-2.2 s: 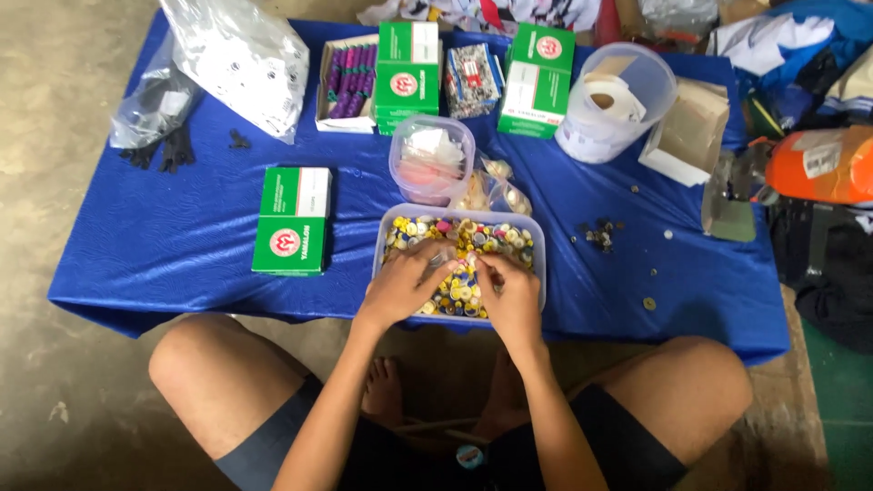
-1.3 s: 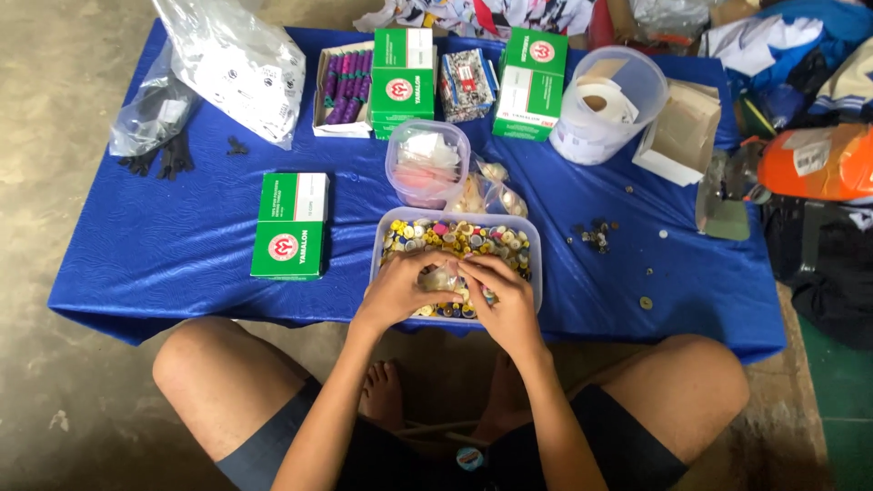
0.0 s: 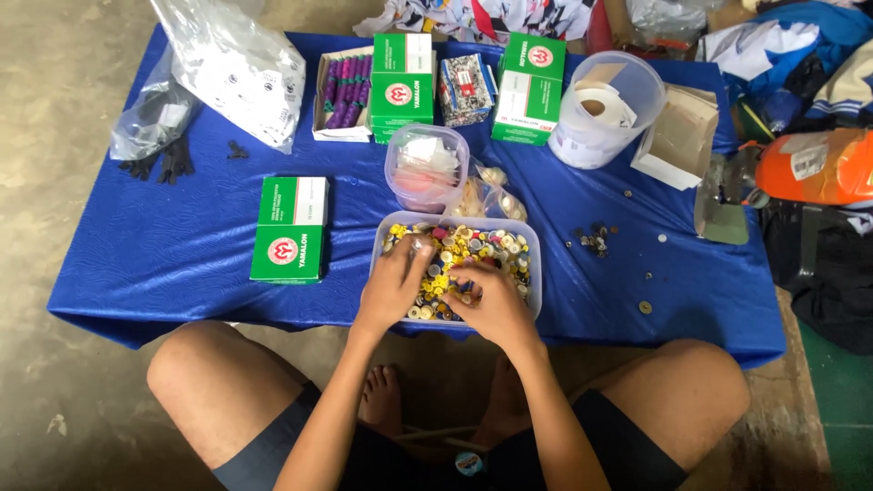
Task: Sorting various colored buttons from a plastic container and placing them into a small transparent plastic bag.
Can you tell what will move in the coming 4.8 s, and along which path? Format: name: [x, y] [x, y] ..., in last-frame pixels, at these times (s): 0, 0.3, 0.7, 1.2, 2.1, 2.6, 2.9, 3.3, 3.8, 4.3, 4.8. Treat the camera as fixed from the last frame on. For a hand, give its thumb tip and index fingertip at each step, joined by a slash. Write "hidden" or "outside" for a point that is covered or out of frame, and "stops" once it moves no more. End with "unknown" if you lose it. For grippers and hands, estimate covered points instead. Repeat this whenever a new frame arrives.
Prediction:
small transparent plastic bag: [419, 247] [425, 255] [432, 263] [436, 269] [427, 258] [423, 255] [427, 257] [422, 246] [387, 249] [400, 244] [427, 270]
round cream button: hidden hidden hidden hidden hidden hidden hidden hidden hidden [430, 274] [450, 266]
left hand: [430, 247]/[434, 244] [440, 252]/[437, 256] [454, 270]/[442, 254] [458, 291]/[447, 254] [446, 256]/[439, 264] [439, 250]/[428, 256] [442, 253]/[437, 274] [425, 244]/[430, 269] [363, 217]/[398, 217] [410, 240]/[422, 249] [448, 271]/[453, 260]
right hand: [449, 296]/[447, 273] [445, 290]/[448, 275] [462, 277]/[454, 268] [472, 263]/[467, 257] [472, 279]/[476, 256] [469, 280]/[482, 251] [444, 311]/[479, 248] [452, 286]/[476, 246] [402, 314]/[403, 283] [431, 277]/[427, 270] [465, 276]/[454, 262]

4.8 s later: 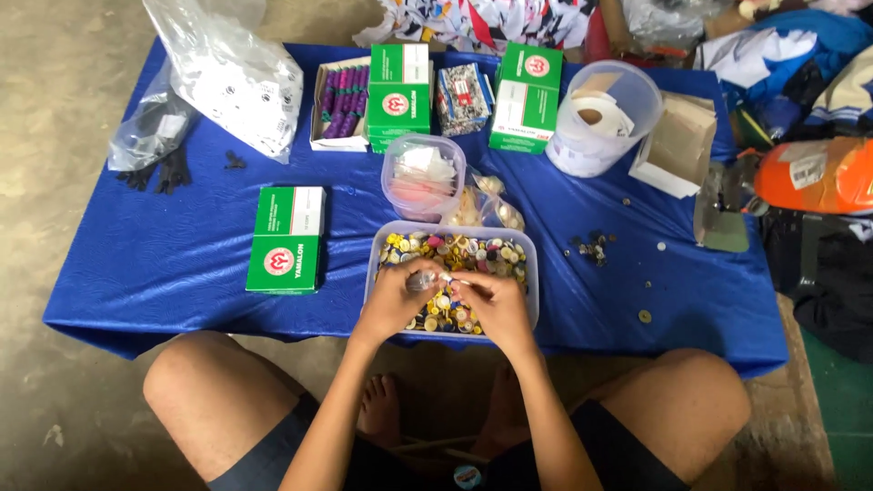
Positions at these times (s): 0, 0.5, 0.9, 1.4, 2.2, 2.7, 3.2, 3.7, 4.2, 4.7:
small transparent plastic bag: [423, 281] [419, 280] [423, 287] [426, 283] [431, 289] [432, 284] [428, 282] [423, 284] [403, 254] [404, 256]
round cream button: [446, 277] [441, 274] [449, 282] [468, 267] [452, 281] hidden hidden hidden hidden hidden
left hand: [445, 282]/[449, 271] [436, 281]/[442, 269] [444, 289]/[451, 273] [453, 294]/[445, 258] [455, 307]/[448, 267] [448, 302]/[439, 268] [448, 300]/[439, 270] [453, 293]/[443, 262] [409, 243]/[414, 250] [398, 223]/[422, 237]
right hand: [461, 287]/[450, 272] [459, 289]/[448, 271] [457, 286]/[445, 271] [471, 266]/[457, 256] [457, 288]/[440, 268] [461, 278]/[432, 258] [452, 281]/[438, 245] [451, 270]/[445, 239] [473, 272]/[476, 254] [392, 320]/[446, 242]

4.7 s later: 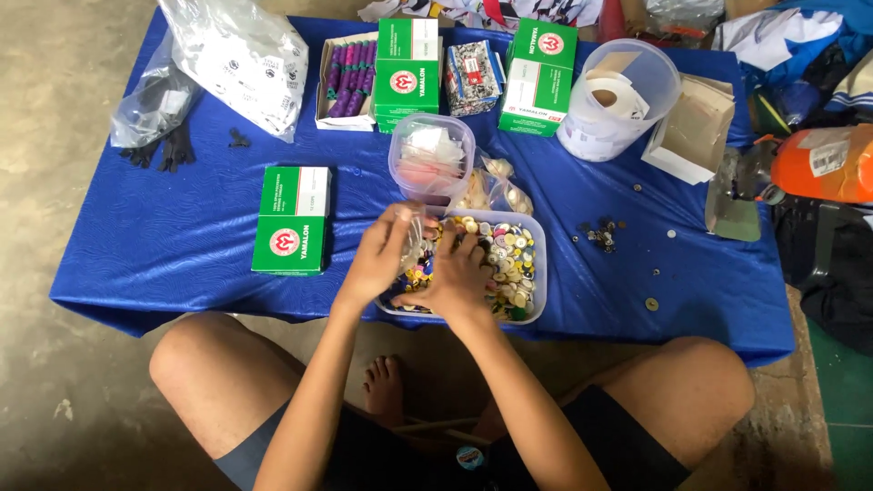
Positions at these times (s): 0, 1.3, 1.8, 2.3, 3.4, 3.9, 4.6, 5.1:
small transparent plastic bag: [411, 240] [371, 241] [411, 233] [439, 251] [427, 270] stops
small white button: hidden hidden hidden [482, 261] [486, 269] [452, 267] hidden hidden
left hand: [405, 206]/[429, 222] [337, 221]/[371, 206] [433, 235]/[420, 213] [444, 262]/[453, 242] [433, 274]/[445, 262] [444, 280]/[452, 254] [435, 287]/[450, 260] [457, 281]/[442, 267]
right hand: [396, 304]/[452, 227] [391, 276]/[396, 270] [461, 263]/[471, 245] [485, 264]/[478, 256] [481, 270]/[479, 260] [462, 274]/[455, 262] [436, 292]/[423, 283] [490, 274]/[506, 245]

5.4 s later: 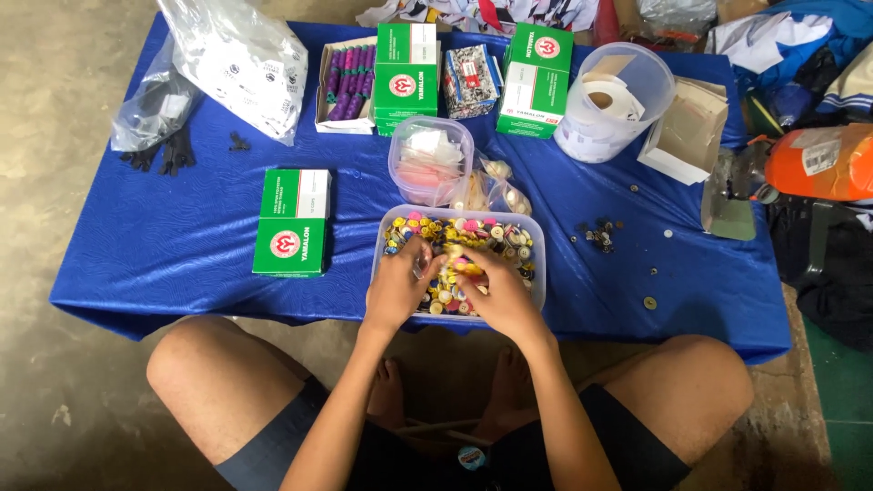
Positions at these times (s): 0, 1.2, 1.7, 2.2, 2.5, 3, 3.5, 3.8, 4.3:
round cream button: hidden hidden hidden hidden hidden hidden [482, 246] [461, 263] hidden
left hand: [444, 258]/[426, 264] [446, 271]/[434, 237] [438, 247]/[432, 228] [440, 256]/[436, 230] [442, 259]/[440, 236] [444, 257]/[439, 239] [445, 271]/[439, 227] [454, 280]/[450, 234] [456, 272]/[447, 247]
right hand: [456, 279]/[455, 247] [484, 265]/[469, 241] [490, 256]/[493, 226] [483, 266]/[465, 233] [495, 260]/[498, 227] [481, 259]/[480, 241] [489, 253]/[483, 245] [462, 262]/[463, 254] [500, 252]/[515, 231]

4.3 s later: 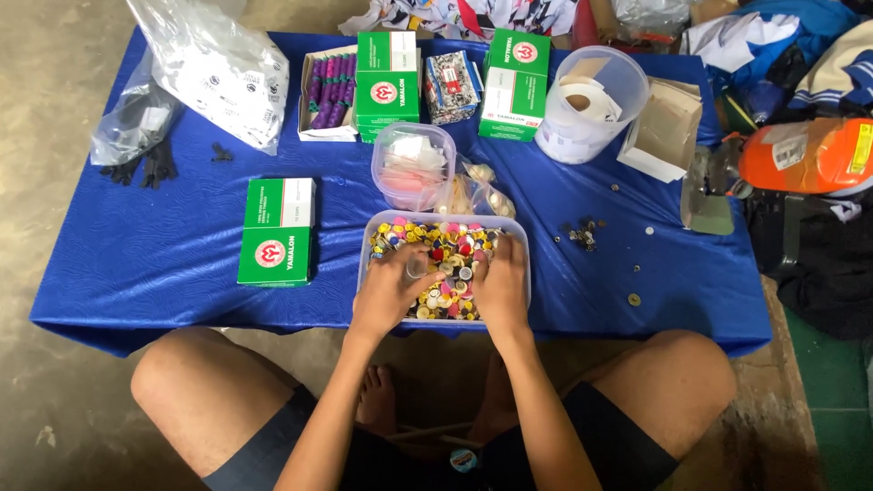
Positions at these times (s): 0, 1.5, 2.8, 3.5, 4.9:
right hand: [485, 256]/[499, 234] [442, 273]/[439, 256] [445, 269]/[442, 256] [436, 271]/[420, 251] [465, 273]/[449, 267]

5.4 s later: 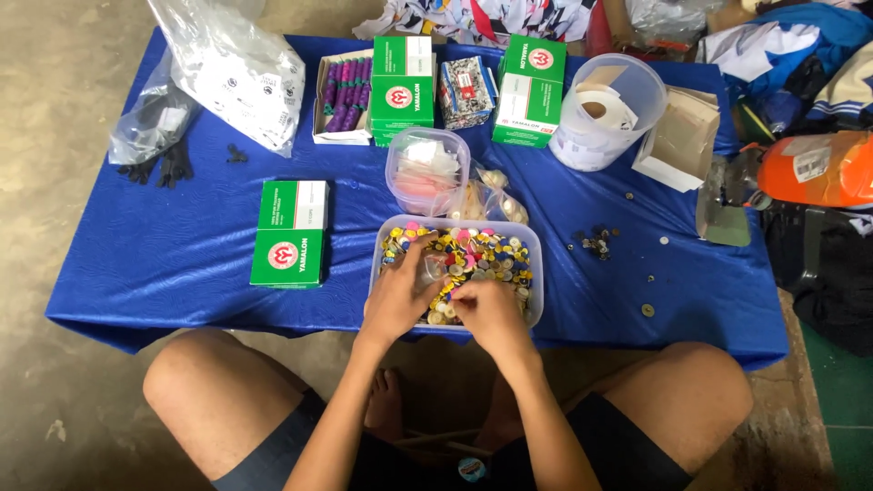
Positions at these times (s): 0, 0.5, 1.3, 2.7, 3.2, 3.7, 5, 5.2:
small transparent plastic bag: [432, 270] [436, 278] [427, 260] [436, 277] [421, 260] [418, 255] [479, 323] [474, 326]
left hand: [444, 283]/[437, 237] [447, 295]/[450, 247] [443, 269]/[437, 245] [449, 291]/[450, 244] [439, 263]/[422, 233] [435, 258]/[422, 223] [513, 335]/[518, 319] [501, 334]/[502, 320]
right hand: [449, 303]/[448, 296] [450, 281]/[449, 269] [467, 233]/[466, 237] [452, 282]/[447, 275] [500, 254]/[499, 234] [493, 245]/[487, 237] [504, 325]/[501, 326] [493, 311]/[487, 314]

